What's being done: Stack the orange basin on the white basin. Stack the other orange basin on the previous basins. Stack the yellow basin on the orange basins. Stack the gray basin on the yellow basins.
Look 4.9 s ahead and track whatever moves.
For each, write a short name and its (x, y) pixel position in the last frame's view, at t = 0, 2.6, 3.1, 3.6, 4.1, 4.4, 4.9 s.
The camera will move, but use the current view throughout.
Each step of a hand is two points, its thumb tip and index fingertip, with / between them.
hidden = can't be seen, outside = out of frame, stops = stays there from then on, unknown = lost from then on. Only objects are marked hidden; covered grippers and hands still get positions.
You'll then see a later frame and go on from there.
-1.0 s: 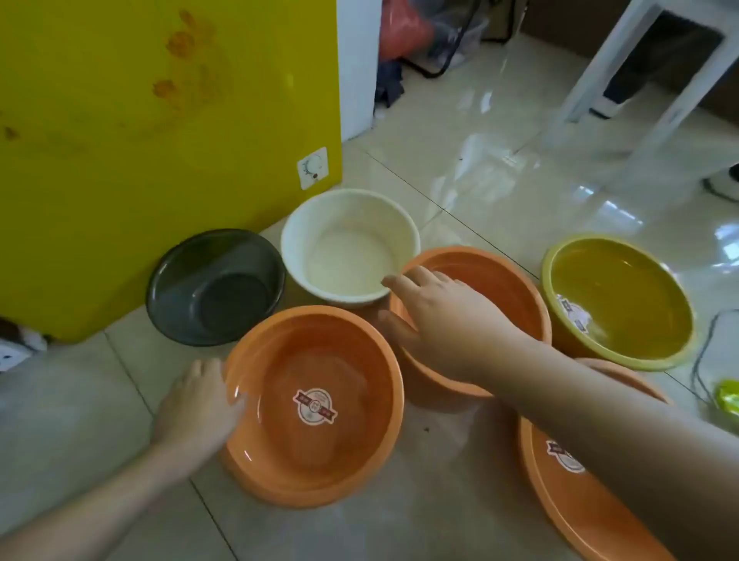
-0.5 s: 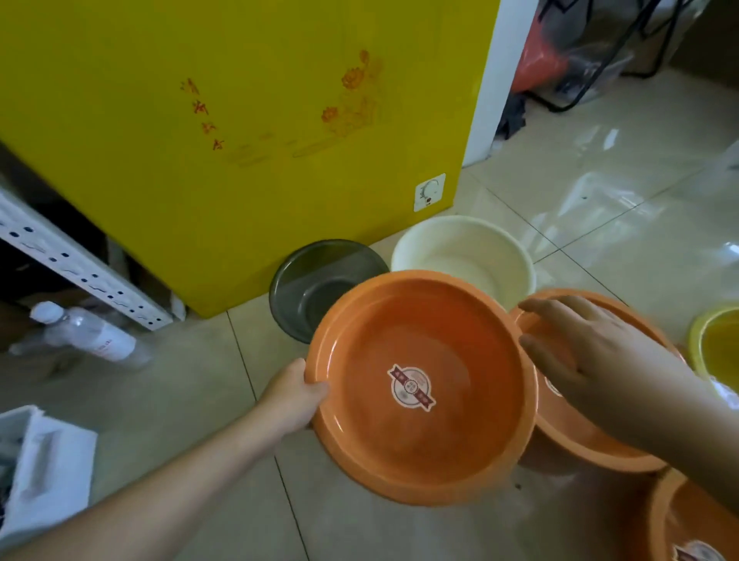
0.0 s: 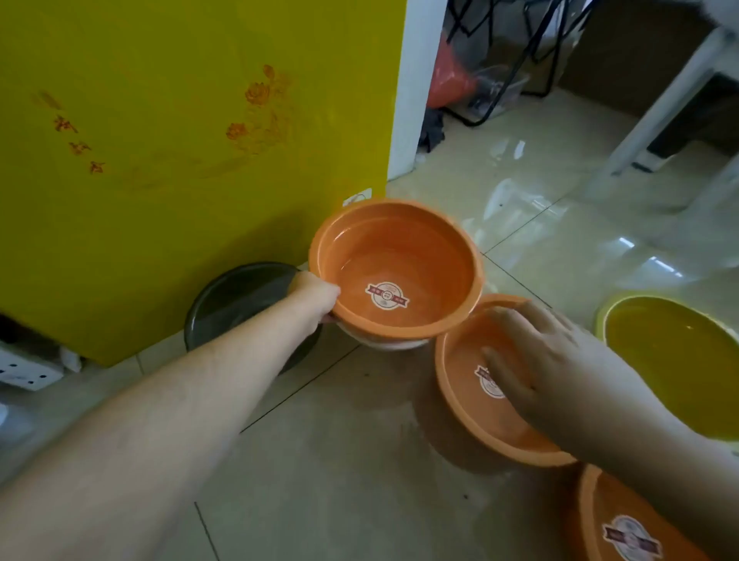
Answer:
orange plastic basin: (647, 526) (670, 390) (396, 272) (403, 296) (464, 349) (469, 353) (469, 353)
yellow plastic basin: (676, 361) (676, 361) (676, 361) (676, 361) (713, 333) (693, 274) (465, 349)
left hand: (337, 291)/(335, 283) (529, 368)/(527, 361) (348, 294)/(336, 286) (396, 377)/(418, 355) (469, 439)/(501, 408) (424, 411)/(425, 383) (265, 392)/(255, 347)
right hand: (474, 345)/(478, 296) (571, 330)/(571, 292) (569, 335)/(579, 309) (587, 364)/(608, 331) (644, 375)/(634, 367) (583, 327)/(572, 311) (461, 414)/(439, 383)

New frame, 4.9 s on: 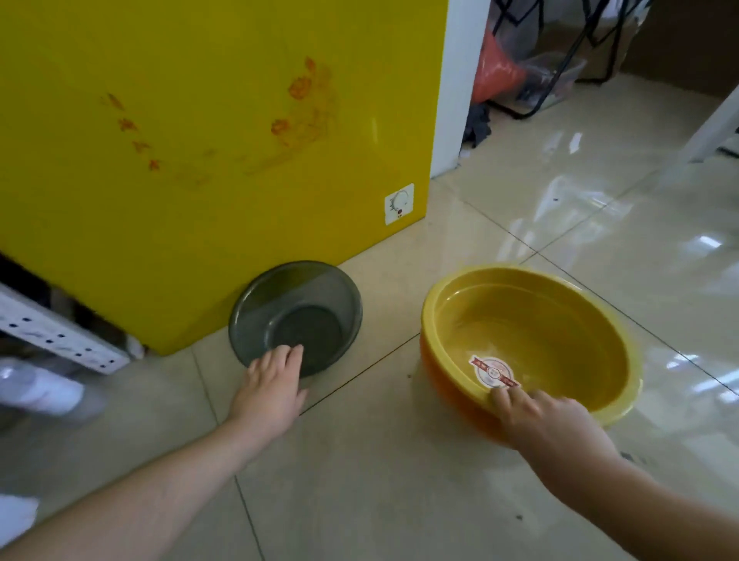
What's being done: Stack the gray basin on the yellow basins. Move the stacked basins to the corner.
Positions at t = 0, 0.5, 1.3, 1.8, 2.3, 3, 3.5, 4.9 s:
yellow plastic basin: (530, 345) (529, 354) (529, 354) (529, 354) (516, 353) (535, 204) (533, 142) (490, 152)
dark gray translucent basin: (296, 318) (304, 317) (525, 354) (520, 351) (514, 352) (534, 214) (526, 153) (487, 160)
left hand: (310, 385)/(301, 340) (306, 378)/(321, 370) (500, 419)/(522, 402) (504, 388)/(496, 338) (448, 348)/(439, 333) (459, 206)/(457, 197) (483, 158)/(479, 145) (462, 166)/(441, 173)
right hand: (520, 422)/(494, 387) (472, 402)/(477, 349) (613, 347)/(616, 335) (577, 358)/(584, 343) (586, 381)/(601, 388) (617, 230)/(628, 236) (574, 153)/(579, 152) (521, 145)/(529, 143)

